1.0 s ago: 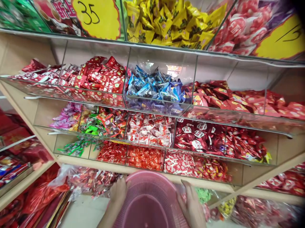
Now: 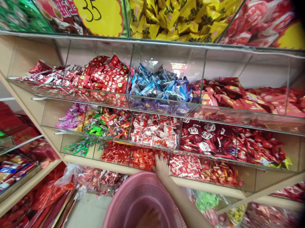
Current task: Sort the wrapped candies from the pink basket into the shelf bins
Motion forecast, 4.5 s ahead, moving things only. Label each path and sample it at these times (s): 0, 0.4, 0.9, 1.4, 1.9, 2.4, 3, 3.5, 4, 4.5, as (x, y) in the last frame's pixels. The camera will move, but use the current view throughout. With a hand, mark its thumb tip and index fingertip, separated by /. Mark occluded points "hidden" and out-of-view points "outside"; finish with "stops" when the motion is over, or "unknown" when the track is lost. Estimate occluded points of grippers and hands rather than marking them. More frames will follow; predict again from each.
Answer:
pink plastic basket: (146, 207) (146, 208) (145, 209) (149, 215) (149, 215) (149, 215) (149, 215) (149, 215) (149, 215) (147, 209)
handful of red wrapped candies: hidden hidden (154, 171) (151, 192) (150, 198) (149, 195) (150, 198) (150, 194) (148, 194) (146, 197)
right hand: (155, 166)/(155, 155) (157, 167)/(156, 157) (154, 169)/(155, 165) (153, 188)/(152, 188) (153, 191)/(156, 194) (154, 190)/(156, 193) (153, 190)/(152, 193) (157, 190)/(156, 190) (152, 190)/(153, 189) (155, 173)/(154, 171)

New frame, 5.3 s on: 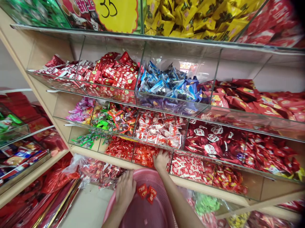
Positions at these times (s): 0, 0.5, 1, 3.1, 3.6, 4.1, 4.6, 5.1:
pink plastic basket: (144, 205) (144, 205) (144, 207) (148, 213) (149, 212) (147, 206) (143, 201) (144, 201)
handful of red wrapped candies: hidden hidden (160, 155) hidden (158, 198) stops
right hand: (155, 155)/(161, 149) (161, 151)/(161, 145) (160, 151)/(159, 147) unknown

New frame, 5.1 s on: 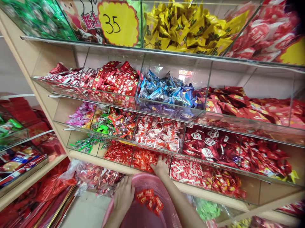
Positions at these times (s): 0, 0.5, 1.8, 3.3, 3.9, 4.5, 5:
pink plastic basket: (143, 207) (143, 207) (148, 218) (148, 219) (149, 219) (145, 213) (145, 213)
handful of red wrapped candies: hidden (159, 159) (162, 194) (147, 196) (156, 198) stops
right hand: (152, 163)/(159, 157) (159, 158)/(160, 154) (163, 194)/(162, 189) (147, 187)/(147, 185) outside/(135, 222) (145, 166)/(150, 158) (144, 167)/(147, 162)

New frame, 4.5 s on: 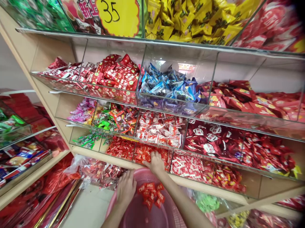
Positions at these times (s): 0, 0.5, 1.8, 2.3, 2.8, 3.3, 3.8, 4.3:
handful of red wrapped candies: hidden (149, 157) (154, 160) (148, 189) stops
right hand: (146, 161)/(151, 154) (145, 162)/(148, 157) (153, 158)/(151, 158) (150, 189)/(149, 189) (154, 185)/(153, 185) (153, 176)/(150, 178) (141, 158)/(147, 145) (143, 161)/(147, 149)

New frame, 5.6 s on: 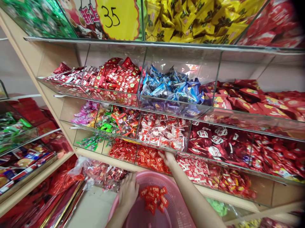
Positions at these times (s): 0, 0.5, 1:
pink plastic basket: (150, 206) (154, 217) (154, 217)
handful of red wrapped candies: (162, 154) (155, 194) (157, 195)
left hand: (135, 182)/(137, 173) (148, 185)/(152, 182) (149, 193)/(152, 195)
right hand: (161, 145)/(159, 144) (156, 186)/(154, 185) (156, 191)/(153, 191)

